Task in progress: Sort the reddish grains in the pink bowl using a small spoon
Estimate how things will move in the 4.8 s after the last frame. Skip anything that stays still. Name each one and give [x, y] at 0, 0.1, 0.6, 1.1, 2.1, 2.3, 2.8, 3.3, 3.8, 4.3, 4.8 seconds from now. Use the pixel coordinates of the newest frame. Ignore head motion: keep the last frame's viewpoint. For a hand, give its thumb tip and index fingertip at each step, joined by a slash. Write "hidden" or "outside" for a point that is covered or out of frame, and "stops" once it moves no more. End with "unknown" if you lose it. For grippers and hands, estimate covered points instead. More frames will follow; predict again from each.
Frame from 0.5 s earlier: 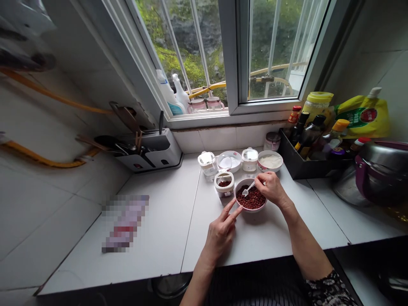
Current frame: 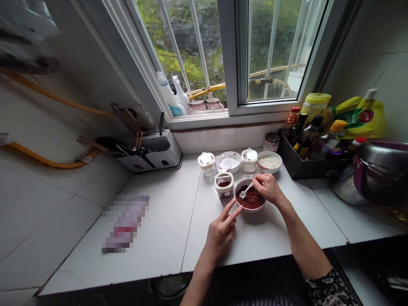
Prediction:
small white plastic spoon: [246, 190] [246, 189] [243, 179] [236, 177] [245, 186] [246, 186] [247, 186] [246, 186] [236, 173] [248, 184] [245, 187]
right hand: [253, 179]/[260, 188] [254, 178]/[260, 188] [253, 170]/[254, 179] [248, 176]/[246, 183] [253, 177]/[254, 186] [255, 176]/[256, 185] [255, 176]/[257, 185] [256, 175]/[258, 184] [247, 169]/[246, 178] [257, 173]/[257, 183] [254, 176]/[258, 187]

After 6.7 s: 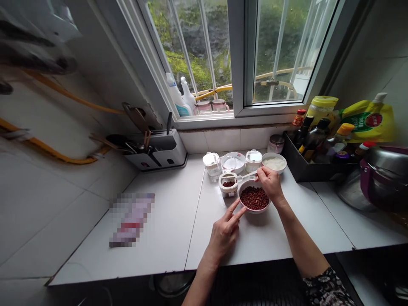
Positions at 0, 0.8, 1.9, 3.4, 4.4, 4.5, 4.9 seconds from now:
small white plastic spoon: [246, 176] [252, 190] [251, 183] [252, 191] [244, 174] [241, 175] [251, 178]
right hand: [258, 168]/[257, 179] [257, 180]/[260, 189] [261, 173]/[261, 183] [261, 177]/[267, 187] [255, 170]/[253, 179] [249, 175]/[247, 181] [258, 175]/[256, 183]

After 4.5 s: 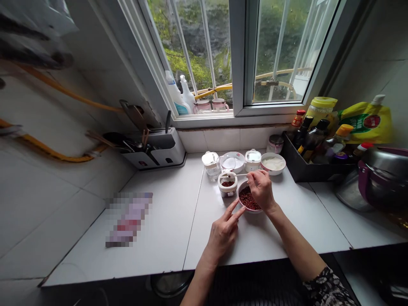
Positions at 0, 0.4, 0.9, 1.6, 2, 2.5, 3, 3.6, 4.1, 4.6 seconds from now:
small white plastic spoon: [240, 175] [251, 178] [247, 191] [249, 188] [249, 188] [250, 182] [238, 178] [249, 191] stops
right hand: [249, 174]/[246, 181] [258, 175]/[256, 183] [253, 180]/[256, 190] [257, 177]/[259, 188] [258, 177]/[261, 188] [261, 173]/[260, 182] [244, 177]/[242, 183] [254, 180]/[257, 190] [258, 177]/[261, 187] [258, 177]/[261, 188]

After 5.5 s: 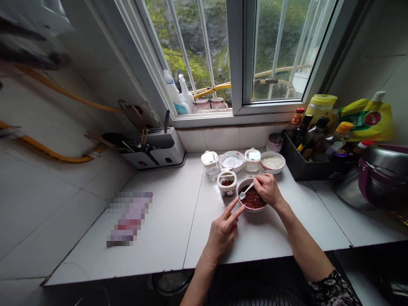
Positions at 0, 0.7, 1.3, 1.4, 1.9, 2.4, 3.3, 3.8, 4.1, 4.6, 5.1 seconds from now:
small white plastic spoon: [246, 191] [247, 192] [249, 187] [249, 186] [240, 172] [251, 184] [250, 188] [250, 186] [247, 174] [236, 176] [248, 192]
right hand: [254, 179]/[257, 189] [254, 179]/[259, 189] [258, 176]/[261, 186] [259, 175]/[261, 186] [251, 167]/[249, 177] [260, 174]/[261, 184] [259, 176]/[263, 187] [260, 175]/[262, 185] [259, 167]/[258, 178] [253, 174]/[250, 181] [254, 180]/[258, 190]

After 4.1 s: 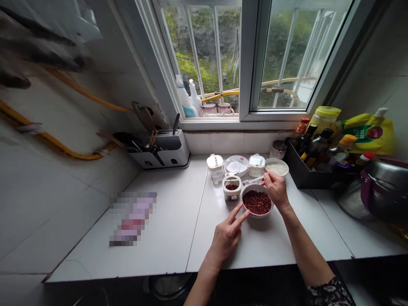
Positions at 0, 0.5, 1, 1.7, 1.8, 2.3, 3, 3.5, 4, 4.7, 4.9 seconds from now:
small white plastic spoon: [252, 180] [242, 182] [253, 198] [254, 197] [253, 199] [254, 196] [254, 194] [250, 176] [256, 188] [256, 201] [256, 201]
right hand: [265, 173]/[263, 184] [258, 180]/[256, 187] [259, 186]/[263, 196] [260, 186]/[263, 195] [260, 186]/[264, 196] [261, 185]/[266, 195] [264, 183]/[267, 193] [261, 171]/[260, 181] [267, 180]/[267, 189] [262, 187]/[266, 197] [262, 188]/[266, 198]

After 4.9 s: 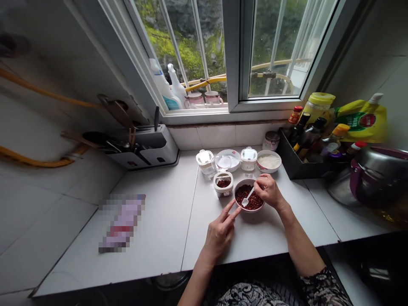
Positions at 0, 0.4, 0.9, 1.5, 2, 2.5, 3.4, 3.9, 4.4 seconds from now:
small white plastic spoon: [249, 196] [248, 195] [249, 190] [236, 178] [252, 190] [250, 192] [248, 186] [234, 179] [250, 188]
right hand: [254, 183]/[258, 192] [256, 181]/[260, 191] [257, 178]/[260, 189] [245, 175]/[244, 182] [260, 178]/[263, 188] [257, 180]/[260, 189] [257, 176]/[261, 186] [242, 177]/[241, 183] [257, 178]/[259, 187]

